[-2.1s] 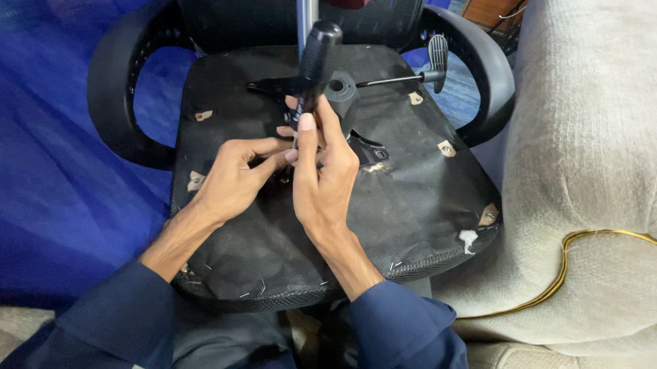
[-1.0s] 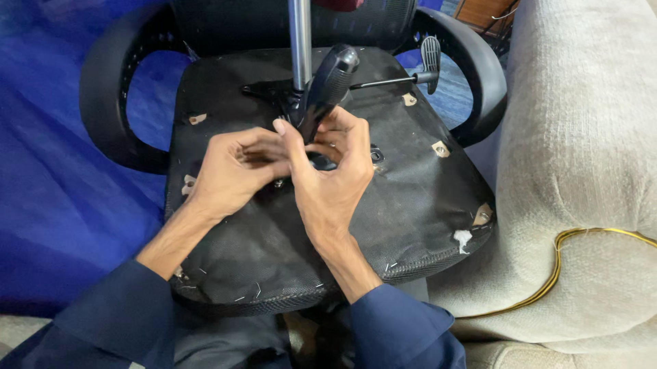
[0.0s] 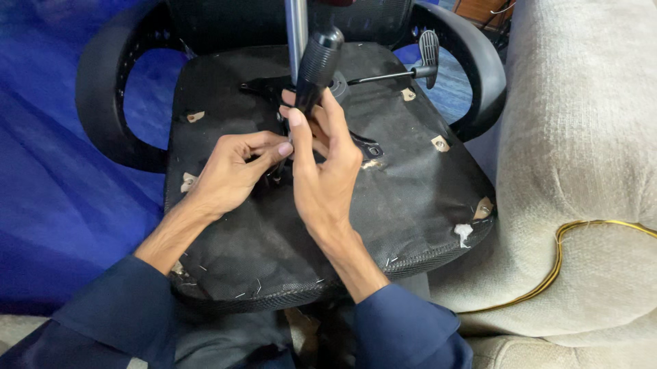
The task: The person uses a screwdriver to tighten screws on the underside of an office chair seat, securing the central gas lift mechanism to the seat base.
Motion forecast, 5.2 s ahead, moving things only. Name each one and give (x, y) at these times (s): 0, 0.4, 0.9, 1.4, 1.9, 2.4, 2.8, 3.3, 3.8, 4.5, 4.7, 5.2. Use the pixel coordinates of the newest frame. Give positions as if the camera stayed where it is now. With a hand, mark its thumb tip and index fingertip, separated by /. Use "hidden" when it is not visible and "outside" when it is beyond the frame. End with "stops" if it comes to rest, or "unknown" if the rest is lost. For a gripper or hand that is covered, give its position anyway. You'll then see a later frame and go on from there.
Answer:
black-handled screwdriver: (306, 97) (298, 94) (286, 94) (295, 95) (282, 91) (283, 91) (287, 91) (290, 92) (292, 91) (287, 92) stops
left hand: (288, 148)/(298, 147) (288, 146)/(290, 148) (284, 147)/(286, 145) (286, 149)/(285, 134) (280, 142)/(290, 134) (282, 139)/(295, 138) (283, 142)/(293, 135) (286, 146)/(294, 138) (284, 146)/(291, 138) (287, 152)/(292, 134) (285, 148)/(288, 140) (285, 149)/(286, 143)
right hand: (292, 111)/(311, 73) (273, 106)/(291, 78) (270, 115)/(296, 97) (264, 105)/(299, 95) (271, 101)/(295, 49) (271, 105)/(291, 60) (265, 98)/(287, 53) (269, 102)/(292, 65) (268, 103)/(292, 56) (278, 113)/(304, 59) (267, 121)/(298, 94) (270, 117)/(304, 113)

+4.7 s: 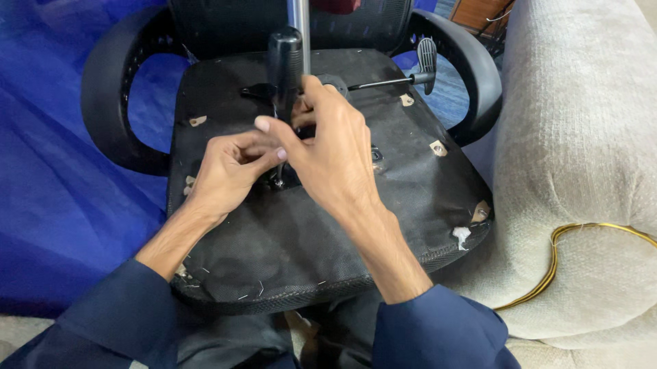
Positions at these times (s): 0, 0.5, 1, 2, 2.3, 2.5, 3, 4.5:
right hand: (269, 126)/(298, 99) (272, 121)/(305, 117) (268, 117)/(305, 77) (278, 105)/(306, 44) (266, 92)/(293, 29) (276, 104)/(305, 38) (275, 98)/(295, 39) (265, 103)/(300, 64)

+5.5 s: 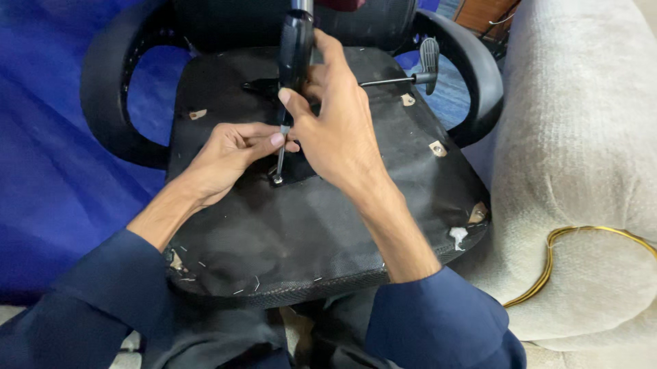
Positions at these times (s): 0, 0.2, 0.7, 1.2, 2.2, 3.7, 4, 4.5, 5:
black-handled screwdriver: (289, 87) (292, 89) (292, 89) (291, 88) (290, 86) (289, 88) (284, 85) (280, 86) (272, 82)
left hand: (281, 139)/(296, 135) (283, 148)/(292, 130) (283, 149)/(291, 131) (284, 147)/(295, 136) (282, 183)/(279, 167) (283, 149)/(293, 143) (281, 148)/(285, 139) (285, 140)/(286, 134) (282, 140)/(292, 138)
right hand: (279, 89)/(309, 23) (276, 104)/(305, 75) (272, 101)/(302, 65) (276, 95)/(306, 55) (274, 94)/(301, 65) (274, 99)/(295, 44) (262, 105)/(298, 80) (267, 101)/(303, 61) (266, 103)/(293, 64)

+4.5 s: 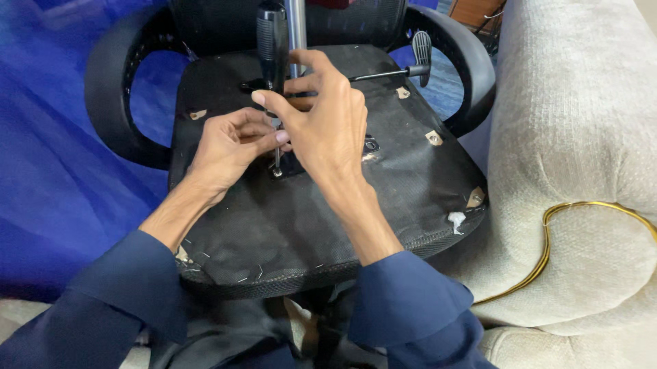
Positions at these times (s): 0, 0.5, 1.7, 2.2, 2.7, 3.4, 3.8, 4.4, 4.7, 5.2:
black-handled screwdriver: (274, 82) (267, 78) (277, 79) (283, 84) (282, 84) (287, 90) (297, 92) (290, 88) (278, 83) (277, 88)
left hand: (282, 134)/(282, 129) (279, 134)/(288, 132) (282, 143)/(281, 131) (281, 146)/(283, 130) (281, 147)/(286, 126) (282, 145)/(288, 139) (283, 152)/(287, 135) (277, 142)/(288, 129) stops
right hand: (262, 96)/(295, 57) (261, 98)/(285, 60) (263, 95)/(295, 63) (263, 92)/(288, 65) (269, 99)/(297, 63) (272, 104)/(297, 99) (276, 106)/(315, 91) (275, 98)/(309, 61) (264, 98)/(293, 57) (263, 100)/(295, 69)

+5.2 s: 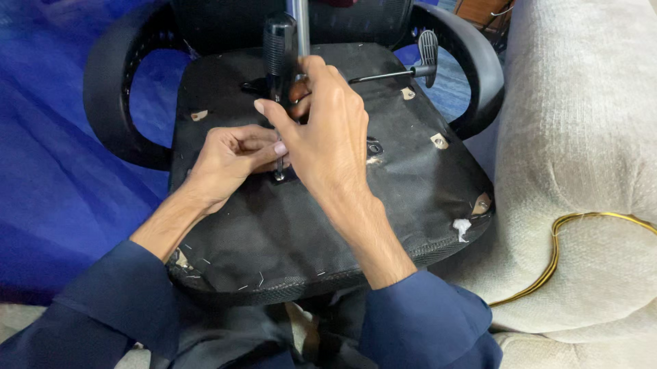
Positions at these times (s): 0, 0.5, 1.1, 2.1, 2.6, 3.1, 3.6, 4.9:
black-handled screwdriver: (279, 90) (270, 88) (285, 89) (282, 92) (288, 93) (283, 92) (286, 90) (298, 98)
left hand: (280, 146)/(288, 140) (274, 140)/(284, 128) (274, 144)/(290, 128) (286, 151)/(287, 143) (282, 147)/(292, 137) (279, 149)/(289, 140) (284, 144)/(296, 147) (266, 143)/(271, 124)
right hand: (264, 103)/(298, 71) (267, 117)/(289, 84) (274, 108)/(296, 97) (259, 112)/(301, 78) (267, 108)/(297, 76) (270, 110)/(289, 81) (278, 108)/(298, 66) (260, 112)/(308, 111)

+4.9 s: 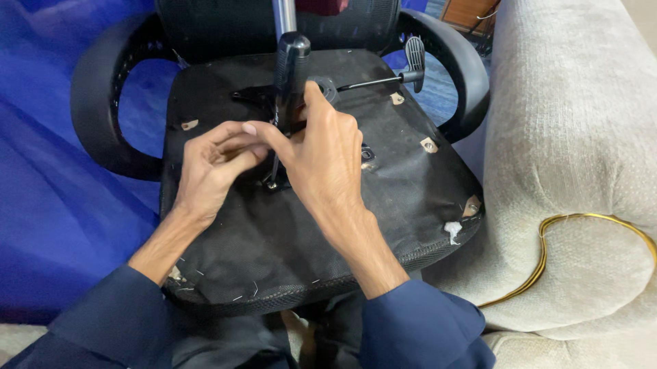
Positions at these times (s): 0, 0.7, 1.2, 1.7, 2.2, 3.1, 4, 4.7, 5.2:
black-handled screwdriver: (286, 107) (286, 104) (280, 98) (288, 102) (280, 97) (280, 100) (280, 98) stops
left hand: (256, 152)/(260, 133) (279, 158)/(277, 144) (279, 161)/(283, 144) (278, 157)/(288, 145) (275, 154)/(284, 139) (274, 152)/(282, 148) (279, 157)/(287, 146) (278, 158)/(281, 141) (277, 157)/(284, 146)
right hand: (248, 122)/(296, 119) (256, 112)/(287, 100) (267, 115)/(295, 73) (266, 114)/(279, 103) (270, 109)/(288, 74) (267, 112)/(282, 80) (271, 114)/(296, 66) (261, 119)/(282, 99) (270, 113)/(289, 69)

